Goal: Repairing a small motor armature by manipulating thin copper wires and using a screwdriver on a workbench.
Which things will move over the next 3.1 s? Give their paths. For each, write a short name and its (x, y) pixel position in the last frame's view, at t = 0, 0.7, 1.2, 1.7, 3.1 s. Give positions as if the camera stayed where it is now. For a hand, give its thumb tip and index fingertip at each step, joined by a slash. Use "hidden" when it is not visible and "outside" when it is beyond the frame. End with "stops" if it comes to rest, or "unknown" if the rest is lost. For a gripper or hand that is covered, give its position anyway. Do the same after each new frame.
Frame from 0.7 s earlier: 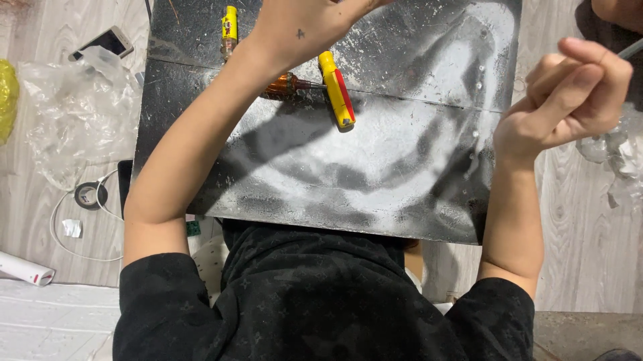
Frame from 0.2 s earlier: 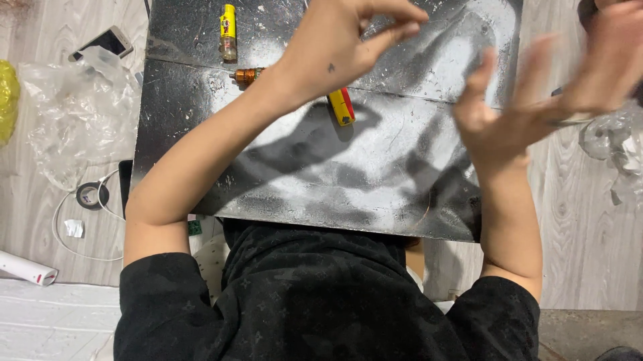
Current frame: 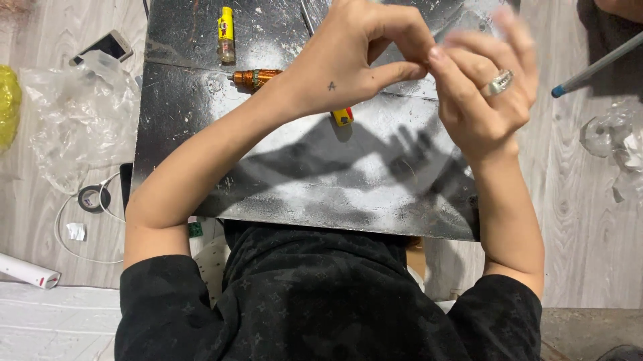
thin copper wire: (432, 66) (439, 67) (441, 67) (436, 83) (386, 108)
left hand: (429, 74)/(427, 63) (433, 72)/(420, 71) (423, 63)/(417, 68) (421, 88)/(401, 95) outside/(325, 3)
right hand: (438, 57)/(434, 50) (453, 60)/(456, 59) (453, 61)/(455, 66) (451, 61)/(455, 60) (356, 125)/(365, 86)

